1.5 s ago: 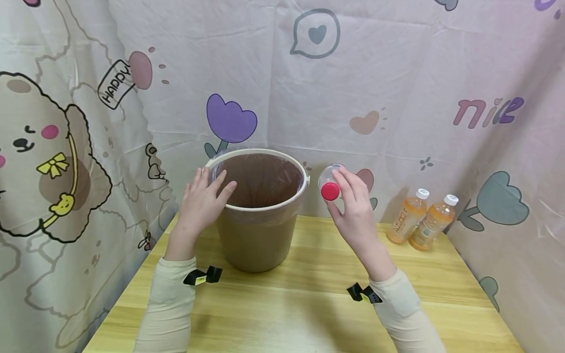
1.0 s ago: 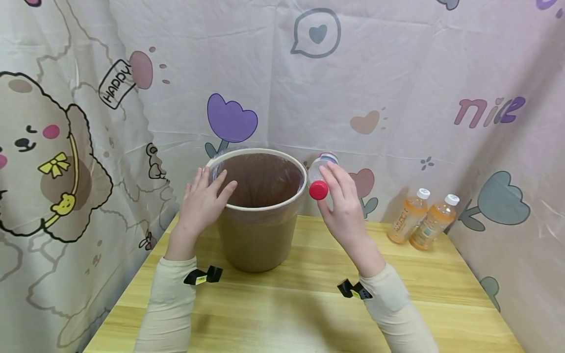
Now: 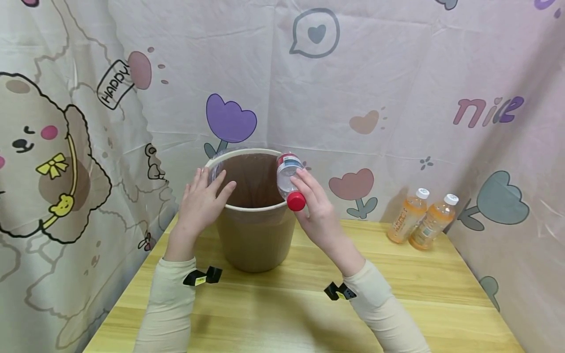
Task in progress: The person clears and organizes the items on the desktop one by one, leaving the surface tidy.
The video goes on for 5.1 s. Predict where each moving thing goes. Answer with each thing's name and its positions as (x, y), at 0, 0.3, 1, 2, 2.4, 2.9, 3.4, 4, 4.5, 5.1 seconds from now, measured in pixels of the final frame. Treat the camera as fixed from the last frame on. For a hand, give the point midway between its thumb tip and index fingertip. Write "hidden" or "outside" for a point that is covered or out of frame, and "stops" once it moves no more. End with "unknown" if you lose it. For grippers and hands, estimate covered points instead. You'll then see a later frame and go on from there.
clear bottle with red cap: (290, 177) (286, 180) (266, 186) (261, 203) stops
right hand: (287, 192) (281, 194) (277, 198) (295, 210) (307, 216) (322, 221) (350, 225) (384, 230) (408, 233) (422, 229)

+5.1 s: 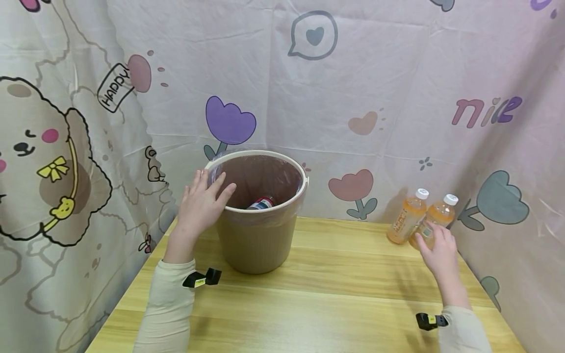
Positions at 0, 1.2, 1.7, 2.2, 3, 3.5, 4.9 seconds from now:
orange bottle with white cap: (407, 217) (407, 217) (407, 217) (406, 217) (403, 220) (400, 224) (391, 216)
right hand: (421, 230) (418, 205) (417, 202) (414, 204) (411, 207) (406, 213) (387, 216)

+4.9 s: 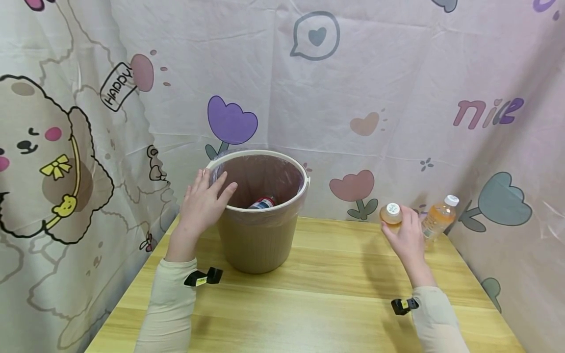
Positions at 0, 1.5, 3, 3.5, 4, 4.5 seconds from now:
orange bottle with white cap: (392, 217) (369, 205) (335, 184) (320, 178) (307, 175) (292, 177)
right hand: (388, 217) (365, 205) (332, 191) (317, 185) (304, 184) (291, 185)

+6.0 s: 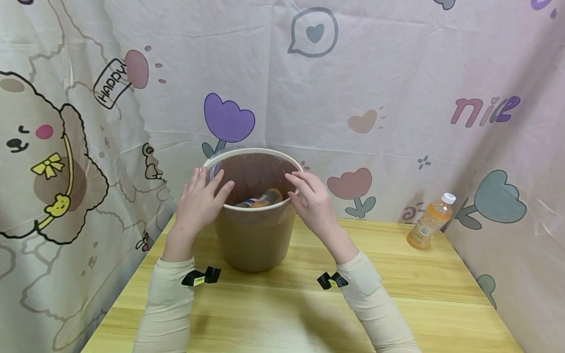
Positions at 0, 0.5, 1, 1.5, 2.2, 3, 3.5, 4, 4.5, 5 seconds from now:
right hand: (282, 184) (293, 191) (306, 203) (326, 216) (359, 226) (403, 237) (423, 239) (440, 234) (449, 220) (447, 213)

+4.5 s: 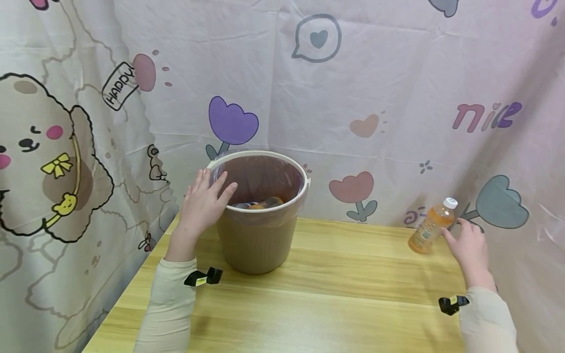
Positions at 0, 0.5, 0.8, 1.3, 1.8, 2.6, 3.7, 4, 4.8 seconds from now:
orange bottle with white cap: (433, 227) (433, 227) (433, 227) (433, 226) (432, 226) (430, 228) (420, 231) (415, 229) (406, 224)
right hand: (451, 224) (449, 217) (447, 215) (446, 215) (443, 214) (437, 218) (420, 230) (415, 229) (404, 224)

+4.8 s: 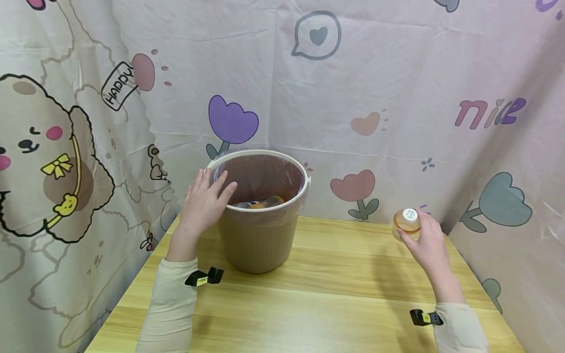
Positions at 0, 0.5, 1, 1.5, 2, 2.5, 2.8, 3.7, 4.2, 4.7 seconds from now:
orange bottle with white cap: (407, 223) (397, 219) (381, 214) (366, 208) (353, 199) (340, 190) (333, 183) (305, 175) (289, 180) (278, 185)
right hand: (405, 223) (395, 218) (379, 214) (361, 207) (347, 198) (335, 189) (327, 184) (299, 176) (282, 182) (270, 186)

